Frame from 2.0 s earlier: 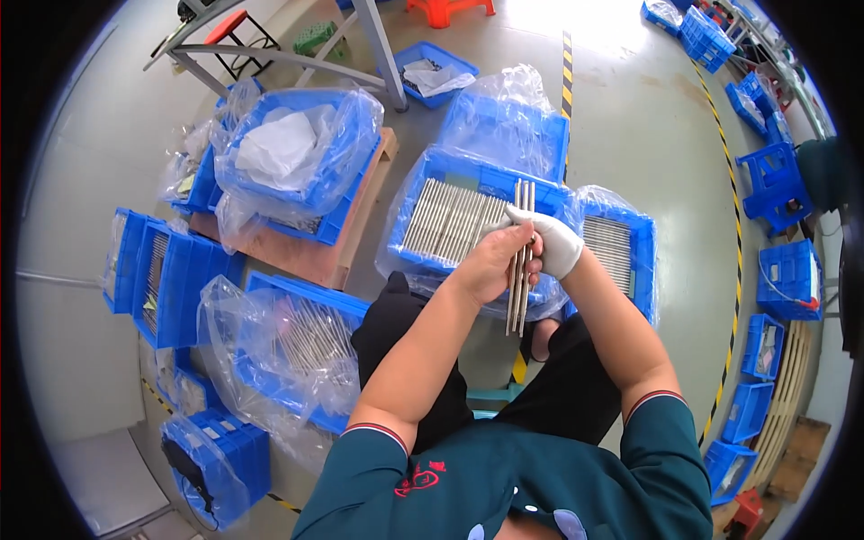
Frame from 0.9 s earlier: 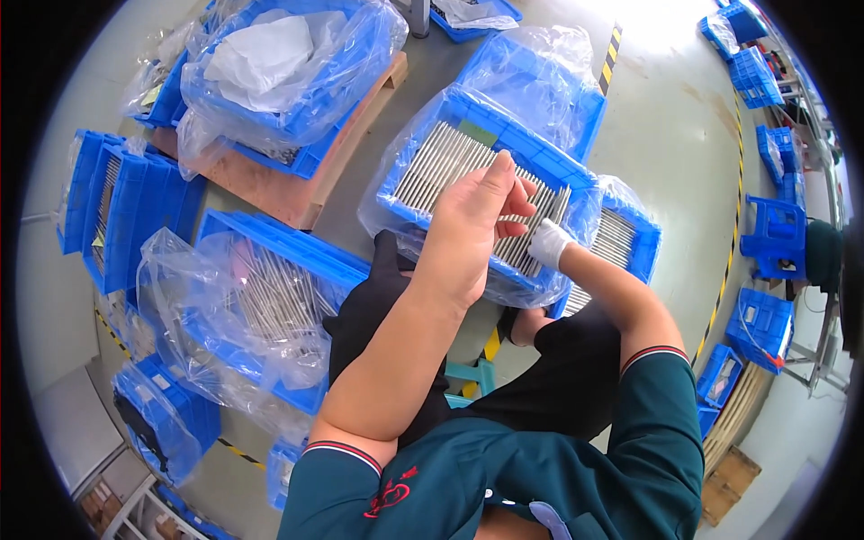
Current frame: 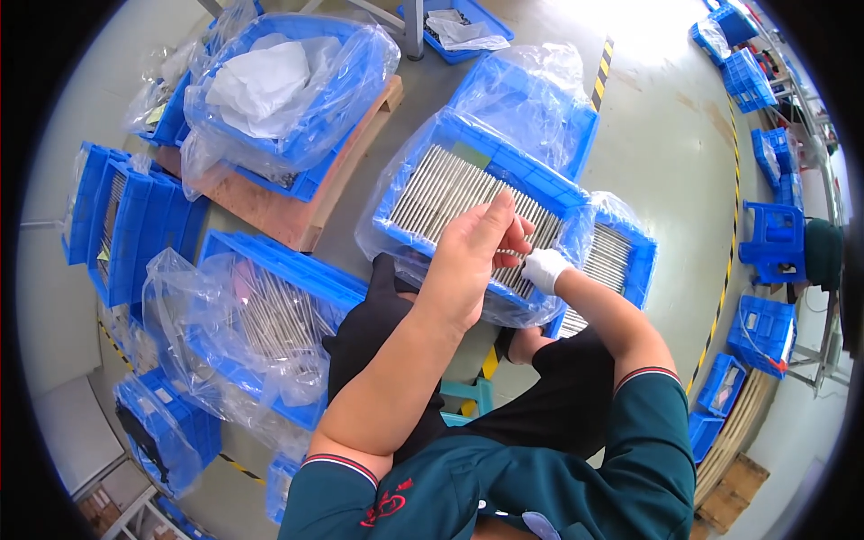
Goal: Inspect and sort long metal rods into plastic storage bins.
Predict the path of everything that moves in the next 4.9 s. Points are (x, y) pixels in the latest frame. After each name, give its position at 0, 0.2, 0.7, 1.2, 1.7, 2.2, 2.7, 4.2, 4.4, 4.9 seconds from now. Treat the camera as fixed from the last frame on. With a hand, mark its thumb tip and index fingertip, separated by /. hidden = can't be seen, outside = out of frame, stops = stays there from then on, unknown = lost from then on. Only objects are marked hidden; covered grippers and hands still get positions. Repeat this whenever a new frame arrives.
bunch of long metal rods: hidden hidden hidden (570, 333) (570, 331) (567, 331) (568, 328) (546, 215) (548, 203) (558, 195)
small metal ring gauge: hidden hidden (514, 227) (515, 237) (527, 243) (528, 245) (525, 246) (475, 167) hidden hidden
left hand: (505, 193)/(515, 234) (507, 196)/(517, 236) (507, 206)/(516, 239) (514, 216)/(515, 248) (528, 220)/(526, 252) (528, 223)/(526, 255) (523, 222)/(521, 256) (458, 152)/(489, 165) (503, 178)/(528, 193) (529, 208)/(545, 218)
right hand: (535, 274)/(534, 275) (529, 270)/(529, 271) (638, 247)/(634, 242) (599, 339)/(599, 337) (586, 341)/(590, 342) (578, 348)/(581, 343) (585, 336)/(583, 335) (547, 257)/(543, 266) (548, 247)/(540, 249) (545, 235)/(538, 229)

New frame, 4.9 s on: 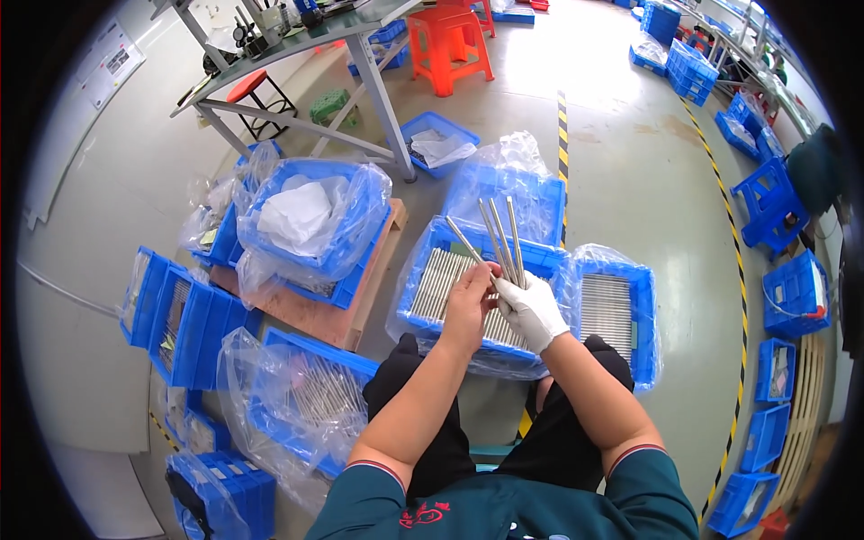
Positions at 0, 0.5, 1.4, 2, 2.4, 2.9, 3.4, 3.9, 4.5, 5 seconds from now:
bunch of long metal rods: (502, 251) (512, 247) (511, 266) (475, 279) (478, 270) (490, 265) (515, 276) (513, 287) (472, 281) (465, 283)
left hand: (480, 265)/(497, 270) (478, 268)/(491, 281) (512, 293)/(523, 309) (418, 250)/(442, 253) (454, 255)/(475, 258) (483, 271)/(499, 274) (508, 288)/(512, 312) (493, 277)/(505, 305) (434, 256)/(458, 266) (433, 255)/(456, 261)
right hand: (497, 280)/(493, 279) (517, 253)/(513, 266) (505, 260)/(506, 272) (501, 291)/(503, 304) (496, 287)/(492, 280) (494, 275)/(489, 272) (515, 247)/(513, 262) (520, 251)/(521, 267) (511, 273)/(507, 289) (502, 292)/(497, 285)

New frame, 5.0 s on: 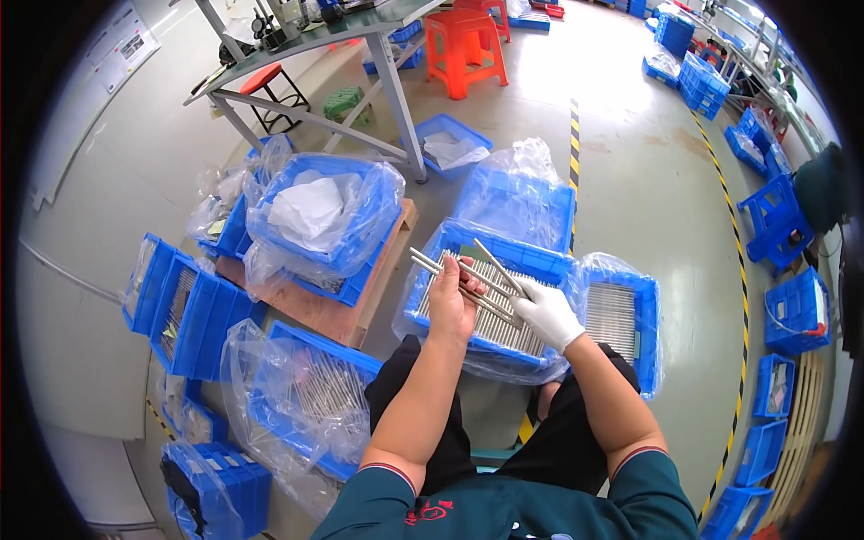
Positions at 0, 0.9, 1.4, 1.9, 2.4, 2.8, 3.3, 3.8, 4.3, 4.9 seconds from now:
bunch of long metal rods: (478, 285) (507, 301) (516, 330) (503, 307) (469, 293) (493, 299) (492, 300) (522, 340) (509, 323) (534, 281)
left hand: (448, 256)/(470, 263) (504, 283)/(513, 302) (523, 300)/(528, 326) (496, 280)/(509, 304) (445, 258)/(467, 265) (487, 270)/(506, 281) (494, 274)/(507, 289) (533, 312)/(531, 333) (514, 287)/(521, 311) (460, 259)/(471, 270)
right hand: (514, 296)/(509, 288) (524, 262)/(516, 273) (583, 222)/(579, 233) (508, 268)/(508, 280) (514, 309)/(504, 295) (508, 298)/(505, 264) (508, 284)/(504, 269) (586, 223)/(584, 236) (509, 271)/(519, 301) (522, 282)/(530, 283)

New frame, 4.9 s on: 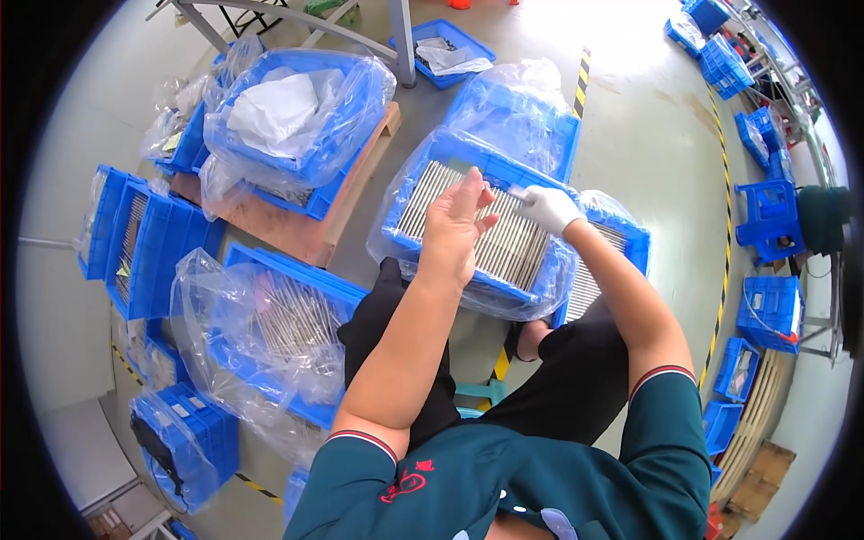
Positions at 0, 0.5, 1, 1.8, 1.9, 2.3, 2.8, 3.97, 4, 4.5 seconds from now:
bunch of long metal rods: (536, 209) (539, 243) (534, 246) (533, 250) (532, 249) hidden hidden hidden hidden hidden
small metal ring gauge: hidden (469, 181) (479, 187) (467, 193) (468, 193) (477, 204) (491, 212) (497, 220) (501, 222) (492, 213)
left hand: (472, 174)/(483, 190) (454, 166)/(471, 193) (463, 173)/(480, 197) (453, 175)/(469, 201) (454, 174)/(471, 202) (465, 183)/(480, 214) (487, 193)/(495, 223) (491, 199)/(498, 229) (493, 200)/(501, 230) (491, 194)/(501, 223)
right hand: (523, 208)/(530, 210) (524, 272)/(525, 266) (516, 281)/(516, 280) (524, 265)/(524, 266) (531, 252)/(532, 254) (640, 266)/(638, 262) (599, 327)/(596, 324) (580, 351)/(579, 345) (580, 351)/(578, 347) (597, 339)/(601, 342)

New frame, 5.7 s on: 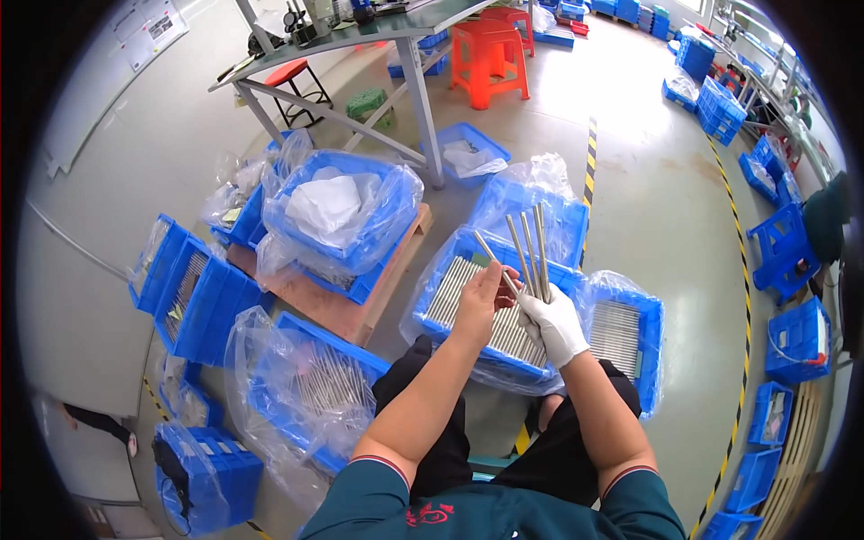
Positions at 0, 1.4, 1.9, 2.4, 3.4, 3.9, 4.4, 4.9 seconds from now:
bunch of long metal rods: (527, 263) (567, 265) (557, 281) (515, 266) (511, 278) (534, 277) (584, 279) (520, 300)
left hand: (490, 262)/(511, 276) (542, 299)/(542, 324) (533, 298)/(540, 315) (490, 275)/(495, 285) (495, 274)/(511, 278) (518, 293)/(524, 315) (533, 324)/(532, 346) (523, 308)/(531, 331)
right hand: (523, 294)/(526, 299) (557, 249)/(560, 264) (549, 263)/(552, 275) (526, 281)/(526, 288) (518, 294)/(517, 294) (535, 267)/(531, 277) (600, 234)/(594, 251) (518, 281)/(518, 296)

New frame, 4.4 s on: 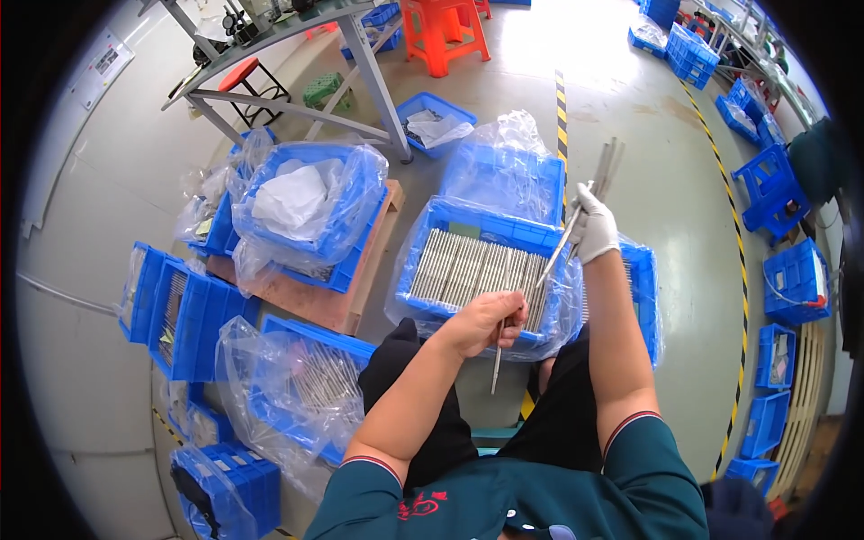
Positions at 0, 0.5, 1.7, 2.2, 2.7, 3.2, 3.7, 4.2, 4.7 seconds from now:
bunch of long metal rods: (567, 236) (502, 266) (484, 260) (495, 263) (513, 291) (485, 272) (458, 264) (478, 268) (517, 306)
left hand: (518, 291)/(519, 315) (505, 275)/(516, 299) (470, 247)/(488, 248) (484, 254)/(496, 274) (505, 270)/(514, 297) (475, 255)/(492, 276) (427, 238)/(454, 242) (479, 250)/(494, 259) (523, 288)/(521, 310)
right hand: (578, 187)/(574, 205) (496, 247)/(499, 263) (494, 262)/(489, 242) (505, 235)/(499, 243) (550, 205)/(552, 225) (502, 246)/(507, 258) (503, 274)/(504, 279) (497, 259)/(485, 254) (538, 211)/(538, 225)

